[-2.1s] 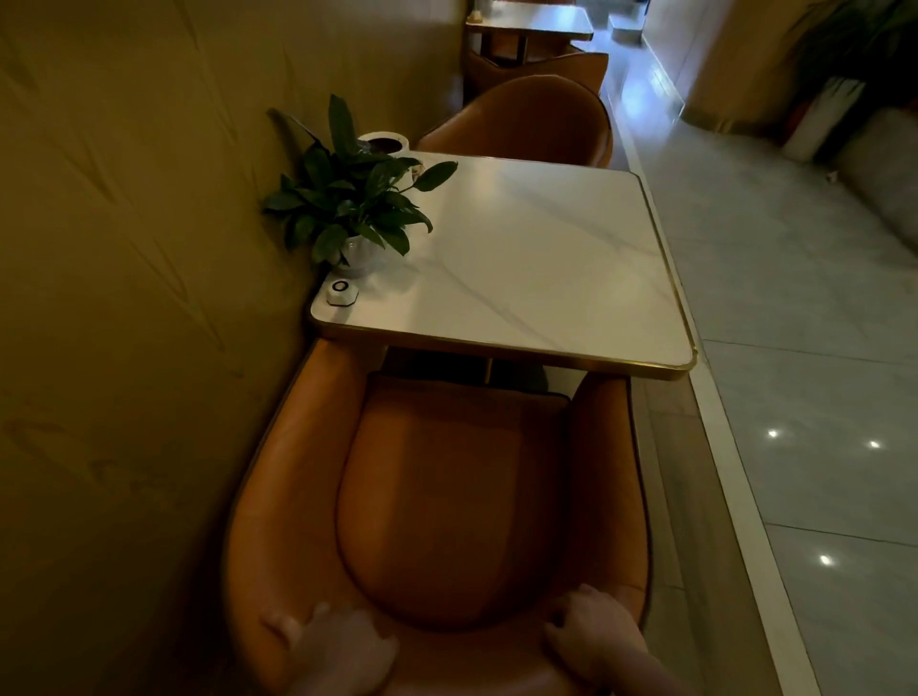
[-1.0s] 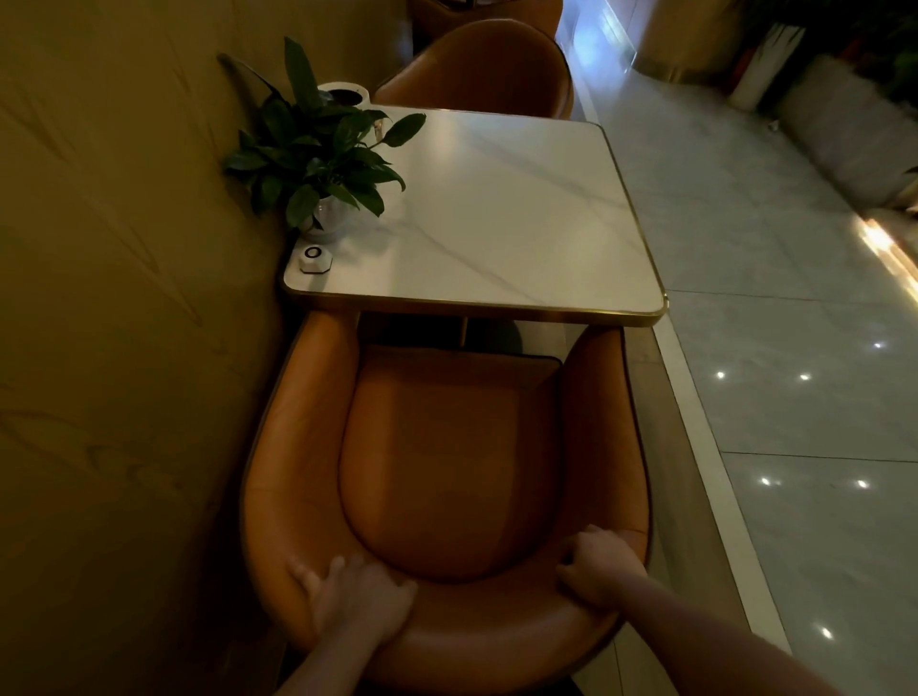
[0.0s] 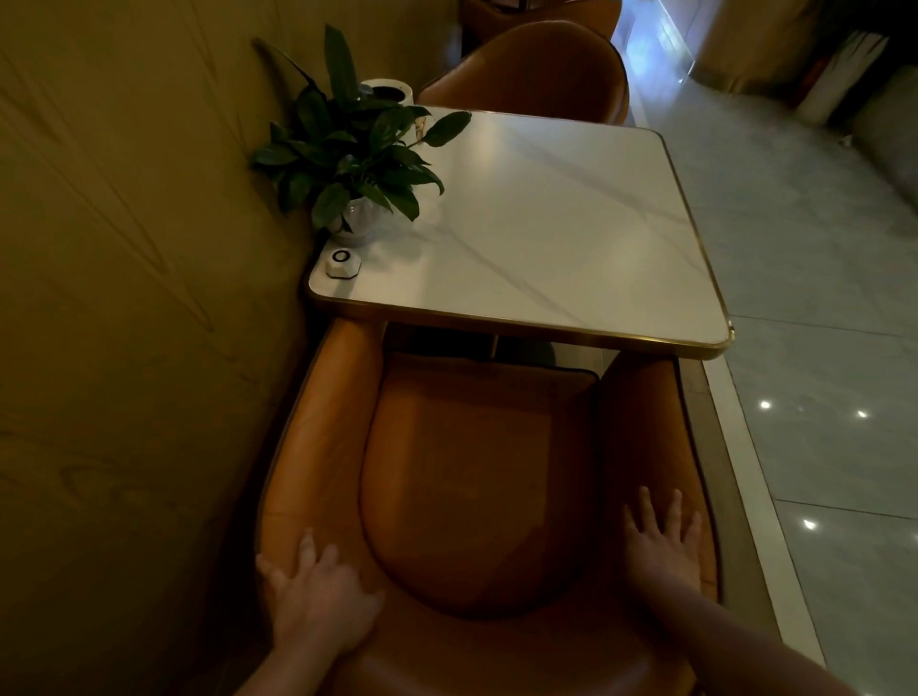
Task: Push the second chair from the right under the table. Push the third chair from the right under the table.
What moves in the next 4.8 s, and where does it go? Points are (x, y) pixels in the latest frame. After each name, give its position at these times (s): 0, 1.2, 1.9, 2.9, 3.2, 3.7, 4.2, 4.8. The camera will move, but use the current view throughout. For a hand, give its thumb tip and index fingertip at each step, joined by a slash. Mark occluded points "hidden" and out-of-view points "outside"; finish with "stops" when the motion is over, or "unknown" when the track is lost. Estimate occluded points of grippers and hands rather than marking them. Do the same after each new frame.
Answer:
orange leather tub chair: (480, 509) (492, 359) stops
left hand: (380, 583)/(352, 569) (374, 504)/(336, 465) (525, 355)/(483, 284) outside outside outside (816, 17)/outside outside
right hand: (621, 544)/(624, 495) (603, 504)/(617, 451) (642, 363)/(666, 293) outside outside outside outside outside

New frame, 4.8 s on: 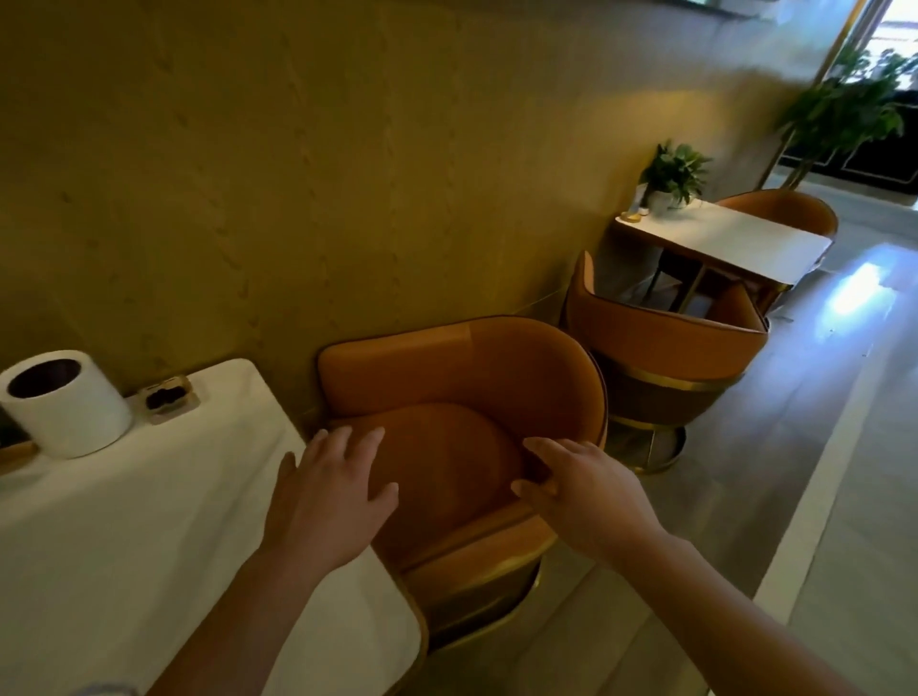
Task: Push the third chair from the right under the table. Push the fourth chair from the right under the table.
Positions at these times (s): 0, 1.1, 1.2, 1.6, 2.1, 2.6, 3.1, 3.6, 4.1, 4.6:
orange leather tub chair: (452, 452) (452, 452) (452, 452) (452, 452) (452, 452) (483, 427) (486, 431) (480, 426) (468, 424) (451, 423)
left hand: (397, 471)/(377, 413) (451, 401)/(397, 391) (452, 406)/(397, 409) (571, 450)/(546, 477) (554, 437)/(527, 453) (552, 442)/(529, 462) (558, 444)/(535, 463) (557, 426)/(541, 447) (543, 418)/(527, 440) (521, 418)/(504, 440)
right hand: (513, 472)/(520, 425) (521, 359)/(507, 350) (517, 361)/(503, 354) (525, 381)/(501, 377) (546, 402)/(523, 400) (566, 380)/(555, 381) (565, 375)/(567, 377) (552, 358)/(547, 361) (535, 347)/(523, 349) (514, 345)/(507, 347)

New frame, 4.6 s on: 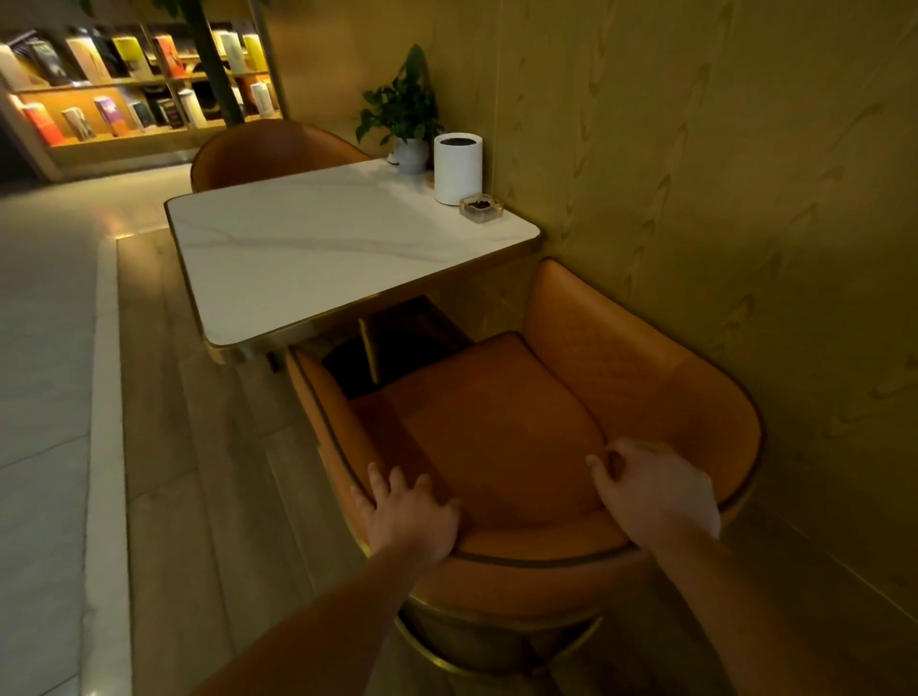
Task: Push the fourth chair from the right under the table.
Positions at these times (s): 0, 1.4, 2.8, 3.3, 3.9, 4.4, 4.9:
orange leather tub chair: (505, 438) (510, 416) (506, 374) (521, 360) (509, 349) (516, 342) (520, 347)
left hand: (455, 489)/(428, 469) (457, 470)/(421, 452) (419, 452)/(368, 455) (415, 427)/(364, 397) (421, 447)/(373, 462) (420, 439)/(368, 458) (423, 409)/(383, 386)
right hand: (594, 449)/(606, 455) (654, 396)/(657, 365) (611, 322)/(589, 299) (600, 321)/(583, 291) (604, 319)/(578, 299) (586, 322)/(570, 300) (537, 342)/(527, 316)

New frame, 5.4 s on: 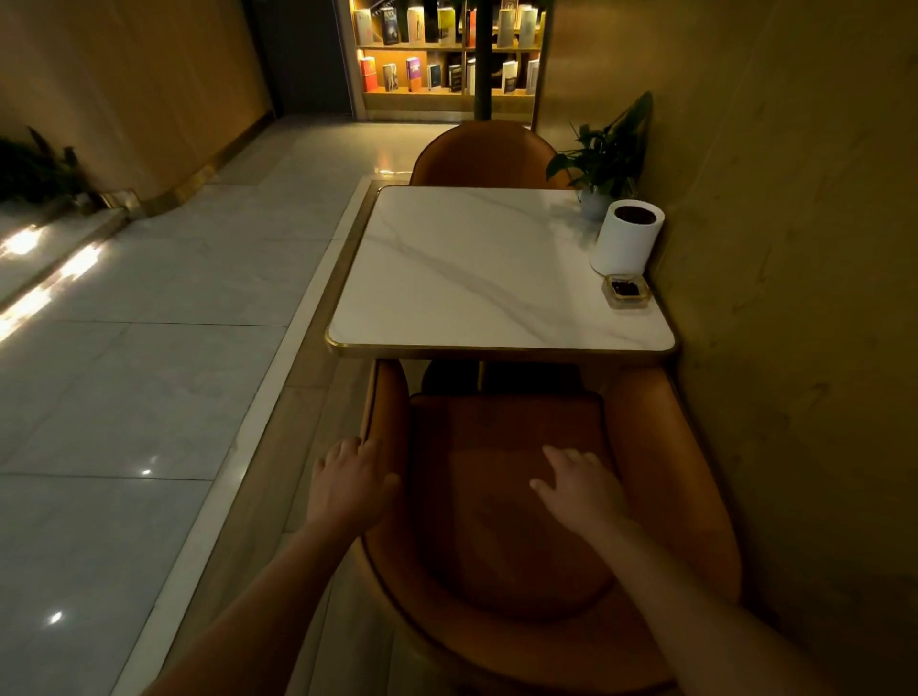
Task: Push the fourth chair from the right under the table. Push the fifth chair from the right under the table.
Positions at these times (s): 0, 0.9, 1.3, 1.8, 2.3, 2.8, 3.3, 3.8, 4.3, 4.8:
left hand: (395, 469)/(379, 436) (388, 442)/(400, 392) (445, 532)/(479, 473) outside/(646, 679) outside unknown
right hand: (532, 474)/(547, 439) (464, 497)/(509, 471) (514, 609)/(577, 579) outside outside unknown

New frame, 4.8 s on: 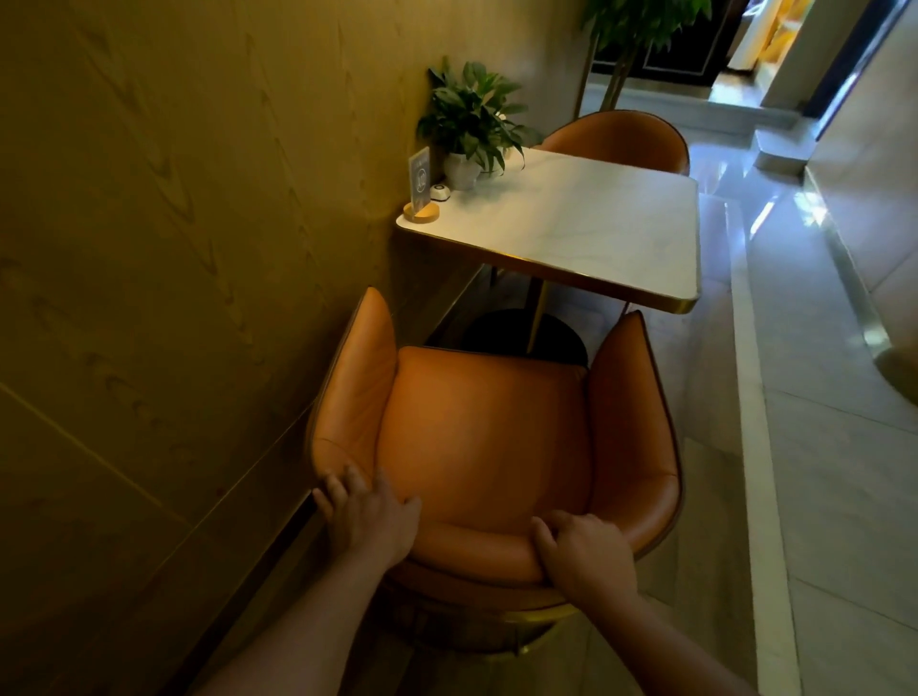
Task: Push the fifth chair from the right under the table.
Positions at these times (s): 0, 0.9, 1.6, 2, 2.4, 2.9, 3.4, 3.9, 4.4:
orange leather tub chair: (491, 448) (492, 445) (487, 426) (484, 425) (478, 409) (467, 399) (464, 393) stops
left hand: (414, 489)/(378, 459) (401, 479)/(381, 457) (388, 449)/(378, 452) (394, 449)/(385, 457) (381, 422)/(374, 430) (368, 388)/(363, 396) (370, 378)/(364, 387) (377, 373)/(372, 378) (375, 373)/(369, 381)
right hand: (532, 512)/(546, 541) (557, 514)/(564, 540) (514, 482)/(522, 502) (511, 495)/(521, 512) (485, 459)/(492, 481) (459, 425)/(466, 441) (455, 409)/(463, 424) (462, 396)/(471, 412) (458, 397)/(469, 412)

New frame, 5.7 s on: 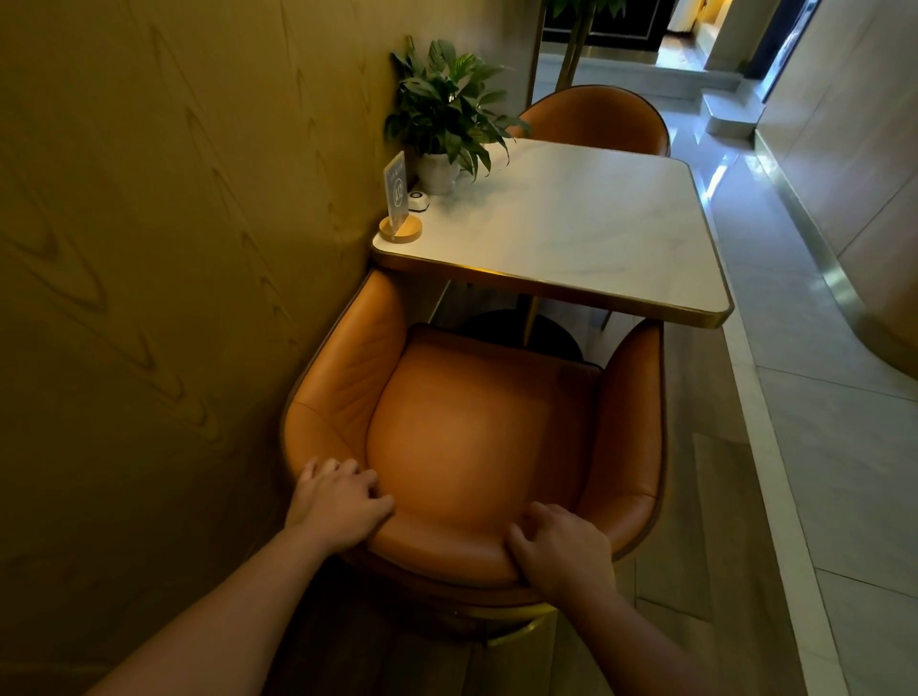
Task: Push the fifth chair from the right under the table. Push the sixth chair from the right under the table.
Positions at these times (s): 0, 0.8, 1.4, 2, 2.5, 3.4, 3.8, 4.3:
orange leather tub chair: (478, 442) (456, 417) (456, 417) (456, 417) (456, 417) hidden hidden hidden
left hand: (394, 495)/(377, 495) (407, 493)/(388, 457) (606, 437)/(574, 384) (842, 289)/(807, 255) (817, 194)/(789, 174) (819, 117)/(794, 108) (773, 94)/(753, 89) (734, 76)/(714, 70)
right hand: (511, 515)/(527, 528) (552, 498)/(566, 481) (724, 454)/(720, 424) outside/(908, 292) (878, 203)/(871, 195) (851, 109)/(838, 107) (804, 87)/(795, 89) (753, 62)/(745, 67)

